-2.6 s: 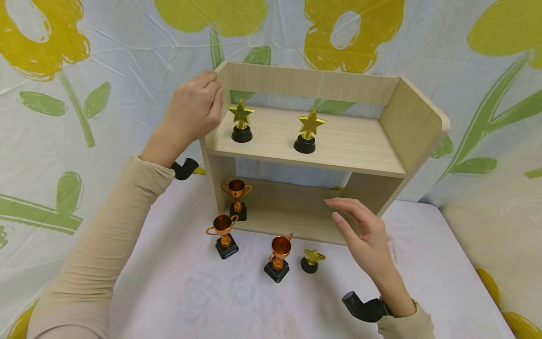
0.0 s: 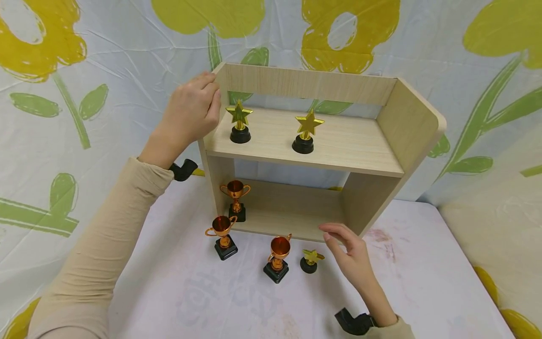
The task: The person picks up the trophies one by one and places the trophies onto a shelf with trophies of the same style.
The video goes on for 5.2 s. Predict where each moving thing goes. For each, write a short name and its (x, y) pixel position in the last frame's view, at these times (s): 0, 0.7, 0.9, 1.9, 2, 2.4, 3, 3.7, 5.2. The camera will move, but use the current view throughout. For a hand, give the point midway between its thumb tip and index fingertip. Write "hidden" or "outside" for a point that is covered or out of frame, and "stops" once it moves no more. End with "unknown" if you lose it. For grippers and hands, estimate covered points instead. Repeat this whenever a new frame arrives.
right hand: (332, 233) (325, 238) (325, 240) (320, 251) (320, 253) (320, 254) (321, 253) (322, 251) (327, 249)

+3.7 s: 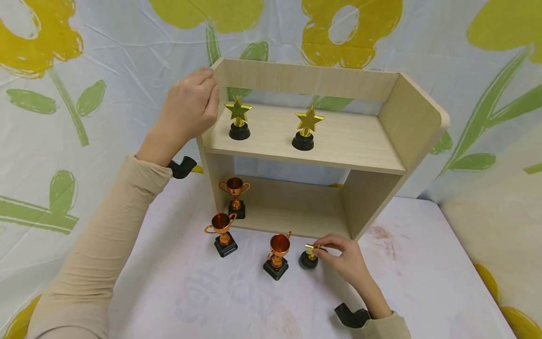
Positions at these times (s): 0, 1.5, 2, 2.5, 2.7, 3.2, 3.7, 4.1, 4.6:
gold star trophy with black base: (310, 256) (312, 254) (314, 253) (315, 249) (315, 249) (316, 248) (317, 247) (318, 246) (321, 244)
right hand: (322, 249) (327, 247) (329, 246) (329, 243) (330, 242) (331, 240) (333, 238) (335, 238) (337, 238)

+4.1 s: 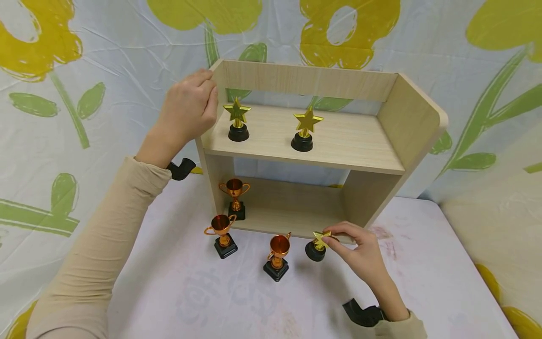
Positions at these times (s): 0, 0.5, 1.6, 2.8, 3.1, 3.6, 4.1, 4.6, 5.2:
gold star trophy with black base: (318, 246) (320, 244) (323, 240) (325, 236) (325, 234) (327, 234) (329, 232) (331, 230) (333, 225)
right hand: (334, 238) (336, 238) (339, 234) (341, 228) (342, 226) (344, 226) (346, 224) (349, 221) (353, 218)

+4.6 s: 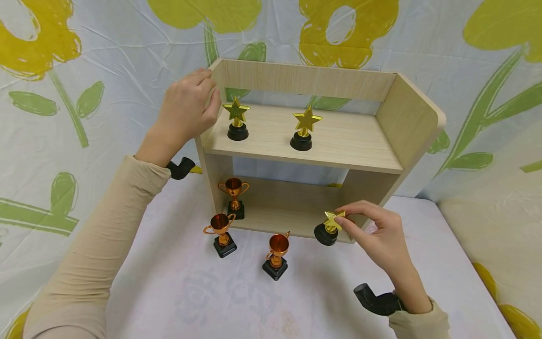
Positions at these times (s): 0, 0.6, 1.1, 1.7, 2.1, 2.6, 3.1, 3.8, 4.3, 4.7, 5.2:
gold star trophy with black base: (329, 228) (332, 223) (333, 220) (336, 217) (338, 214) (339, 210) (341, 204) (346, 197) (350, 187) (353, 179) (358, 169)
right hand: (347, 220) (351, 216) (352, 213) (356, 207) (358, 205) (359, 201) (360, 195) (366, 186) (371, 176) (373, 167) (377, 156)

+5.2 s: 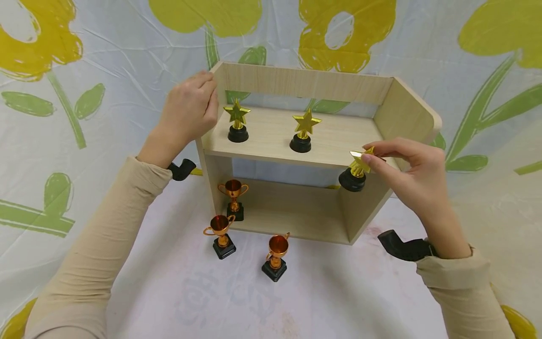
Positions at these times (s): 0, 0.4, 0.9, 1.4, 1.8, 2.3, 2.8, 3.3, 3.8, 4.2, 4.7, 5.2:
gold star trophy with black base: (357, 170) (360, 161) (365, 154) (366, 150) (368, 148) (366, 145) stops
right hand: (376, 157) (380, 147) (382, 138) (384, 133) (385, 129) (384, 126) (384, 123) (386, 121) (387, 120) (390, 117) (392, 122) (389, 133)

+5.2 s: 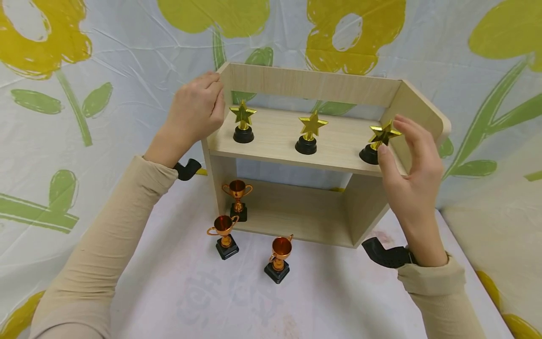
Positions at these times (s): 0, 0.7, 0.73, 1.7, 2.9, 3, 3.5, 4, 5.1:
right hand: (398, 135) (388, 159) (387, 161) (370, 196) (343, 210) (339, 211) (322, 214) (308, 221) (286, 242)

